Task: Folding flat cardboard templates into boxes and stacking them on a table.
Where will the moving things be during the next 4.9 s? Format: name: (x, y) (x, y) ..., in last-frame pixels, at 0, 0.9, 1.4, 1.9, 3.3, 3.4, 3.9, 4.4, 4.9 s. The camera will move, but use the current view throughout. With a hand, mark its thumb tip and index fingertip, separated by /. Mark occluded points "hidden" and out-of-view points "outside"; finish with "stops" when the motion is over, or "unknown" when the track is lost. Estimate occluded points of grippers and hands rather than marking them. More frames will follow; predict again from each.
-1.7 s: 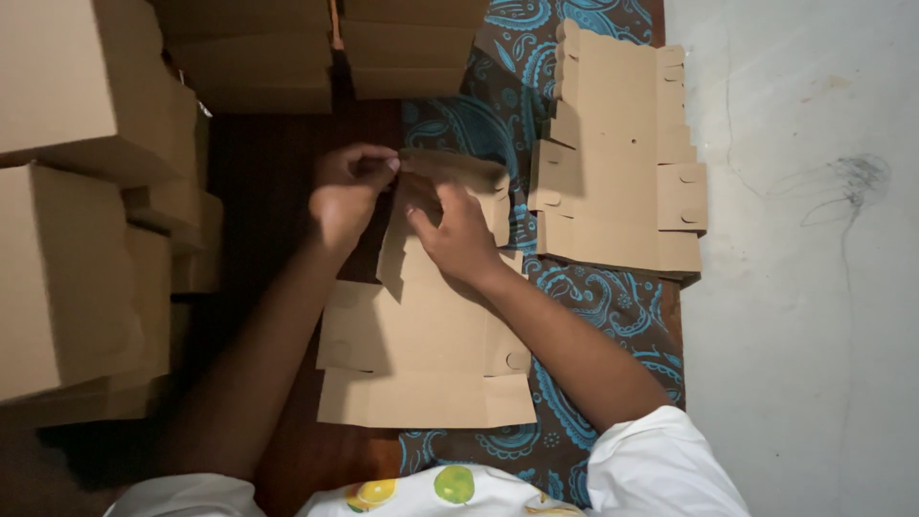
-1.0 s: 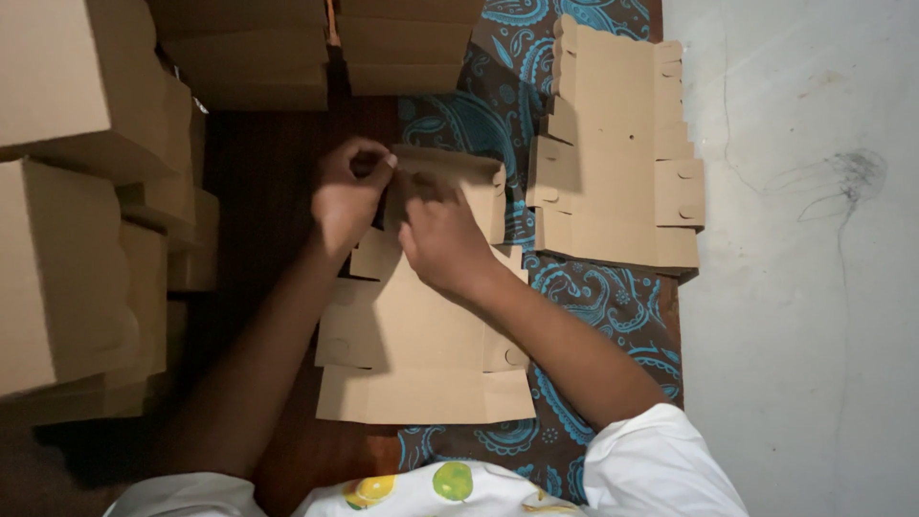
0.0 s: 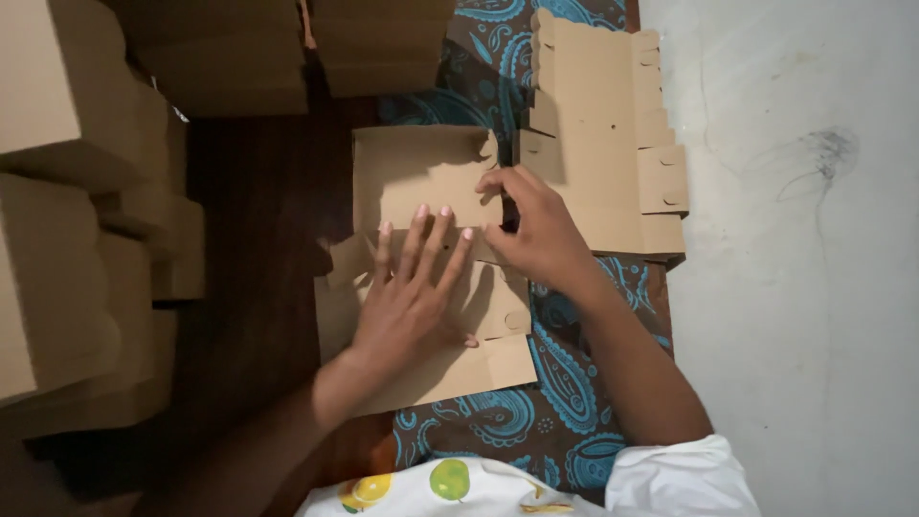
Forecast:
brown cardboard box template with scalloped lid: (427, 273) (429, 282) (431, 283) (428, 283) (425, 283) (426, 282) (428, 282) (453, 260) (455, 264)
left hand: (475, 345)/(470, 230) (477, 322)/(494, 268) (472, 322)/(498, 272) (478, 326)/(502, 269) (472, 321)/(488, 275) (475, 320)/(489, 274) (470, 321)/(487, 280) (390, 257)/(373, 237) (385, 265)/(379, 276)
right hand: (490, 221)/(478, 194) (490, 297)/(501, 210) (516, 265)/(516, 219) (513, 260)/(520, 220) (494, 261)/(498, 258) (492, 262)/(497, 261) (480, 259)/(490, 272) (511, 253)/(521, 260) (404, 332)/(397, 269)

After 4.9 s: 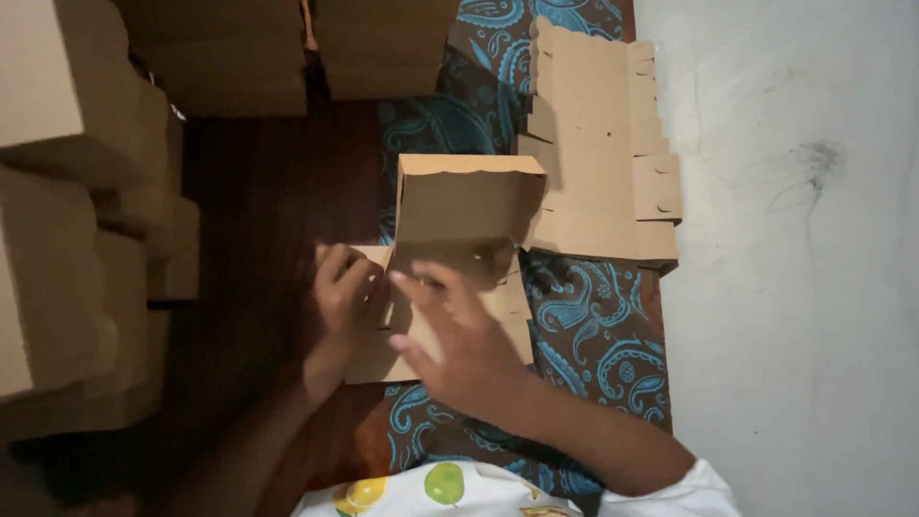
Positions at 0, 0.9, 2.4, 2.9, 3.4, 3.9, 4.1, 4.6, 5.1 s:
brown cardboard box template with scalloped lid: (452, 270) (450, 266) (464, 273) (461, 271) (462, 278) (457, 279) (458, 279) (425, 269) (430, 248)
left hand: (382, 270)/(376, 280) (363, 269)/(358, 241) (393, 276)/(386, 267) (391, 269)/(384, 268) (390, 263)/(384, 268) (397, 275)/(390, 282) (397, 272)/(391, 277) (364, 262)/(355, 255) (450, 310)/(431, 304)
right hand: (401, 337)/(396, 274) (399, 314)/(401, 276) (418, 286)/(408, 270) (425, 285)/(405, 261) (401, 282)/(398, 259) (400, 292)/(401, 290) (406, 290)/(406, 269) (425, 325)/(409, 291) (507, 291)/(504, 262)

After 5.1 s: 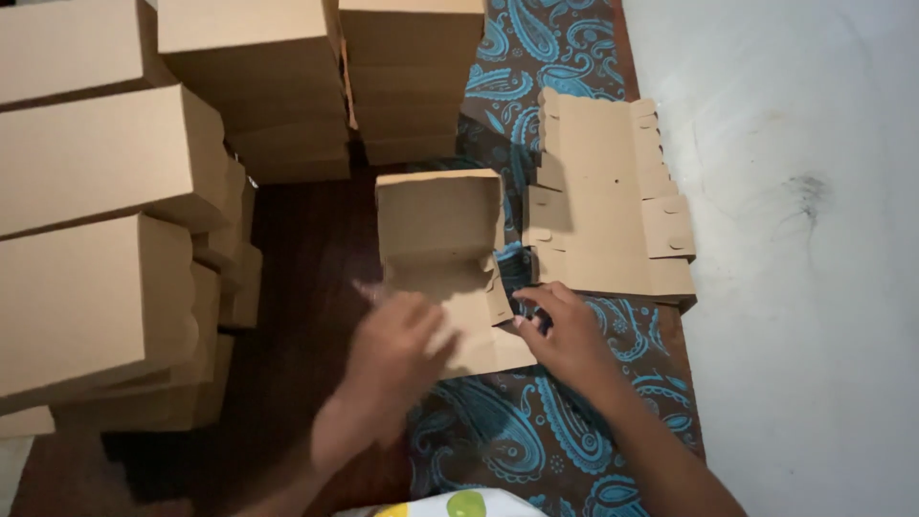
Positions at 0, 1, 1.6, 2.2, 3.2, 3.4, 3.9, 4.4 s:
left hand: (462, 334)/(445, 329) (538, 375)/(501, 335) (507, 351)/(490, 358) (509, 344)/(487, 340) (509, 326)/(502, 309) (501, 323)/(500, 309) stops
right hand: (518, 321)/(514, 295) (533, 314)/(509, 297) (522, 301)/(521, 299) (509, 313)/(506, 297) (511, 321)/(515, 282) (514, 324)/(507, 289) (499, 324)/(499, 302) (504, 318)/(505, 299)

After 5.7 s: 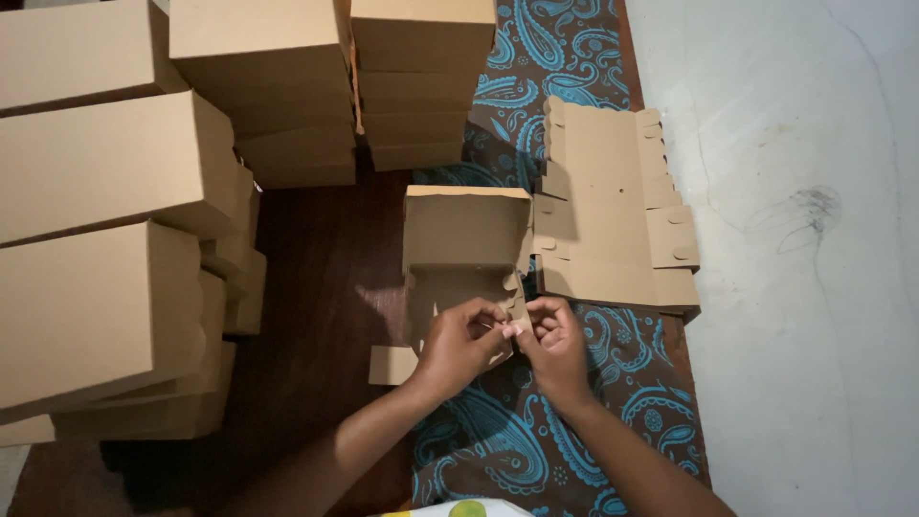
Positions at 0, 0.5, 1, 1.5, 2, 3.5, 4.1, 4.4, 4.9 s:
brown cardboard box template with scalloped lid: (462, 280) (461, 280) (458, 278) (452, 276) (452, 274) (454, 276) (467, 273) (486, 270) (487, 270)
left hand: (508, 330)/(505, 316) (504, 328)/(501, 316) (505, 332)/(506, 310) (503, 324)/(502, 304) (502, 329)/(505, 303) (502, 342)/(510, 316) (503, 346)/(522, 307) (487, 334)/(484, 333) (424, 319)/(415, 316)
right hand: (515, 327)/(529, 302) (511, 331)/(524, 308) (515, 328)/(533, 301) (523, 321)/(527, 309) (513, 328)/(524, 316) (506, 331)/(513, 318) (517, 331)/(518, 340) (523, 336)/(534, 352) (526, 327)/(539, 320)

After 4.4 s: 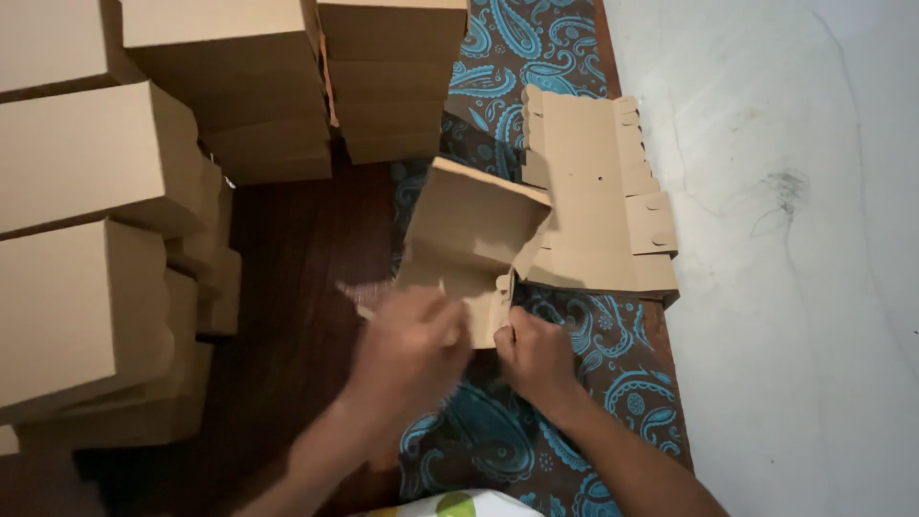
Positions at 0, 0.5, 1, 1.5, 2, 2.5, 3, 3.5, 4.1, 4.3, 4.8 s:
left hand: (466, 325)/(462, 325) (404, 312)/(395, 310) (404, 307)/(397, 314) (382, 301)/(381, 299) (403, 312)/(403, 313) (408, 316)/(411, 315) (412, 316)/(415, 315) (410, 318)/(401, 335) (410, 309)/(409, 313) (405, 305)/(402, 308) (408, 317)/(404, 319)
right hand: (504, 327)/(515, 342) (506, 317)/(519, 310) (408, 351)/(411, 352) (427, 344)/(429, 347) (424, 332)/(417, 303) (428, 328)/(410, 305) (422, 329)/(418, 314) (433, 325)/(427, 316) (418, 332)/(412, 312) (413, 327)/(406, 312) (408, 333)/(404, 316)

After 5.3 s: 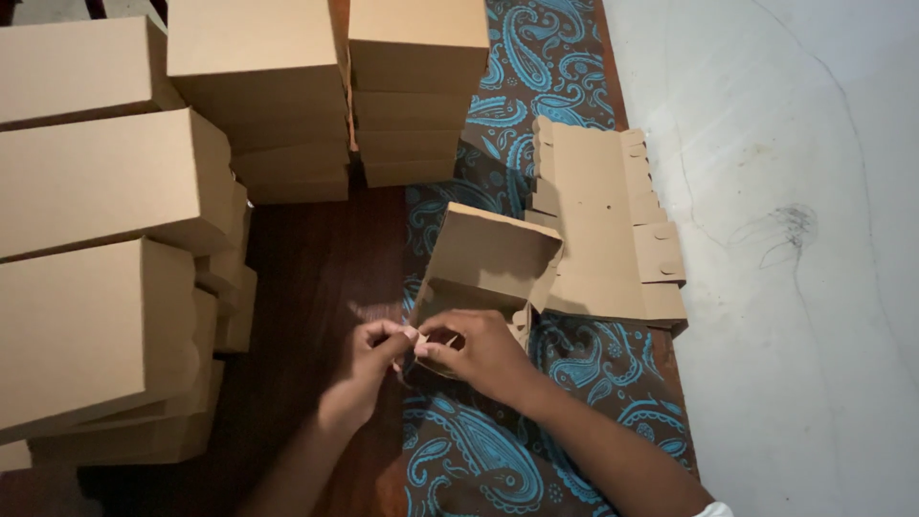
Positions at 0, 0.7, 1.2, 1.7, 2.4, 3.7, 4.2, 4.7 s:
brown cardboard box template with scalloped lid: (482, 287) (481, 290) (490, 293) (488, 293) (472, 302) (462, 272) (473, 273) (467, 284)
left hand: (415, 333)/(410, 345) (421, 338)/(418, 341) (405, 327)/(405, 329) (417, 342)/(415, 346) (413, 349)/(402, 361) (426, 312)/(397, 263) (426, 305)/(409, 278) (425, 305)/(410, 279)
right hand: (416, 351)/(416, 335) (430, 345)/(418, 333) (429, 347)/(430, 326) (421, 360)/(423, 332) (420, 357)/(418, 335) (515, 282)/(511, 229) (547, 268)/(529, 230) (525, 282)/(516, 250)

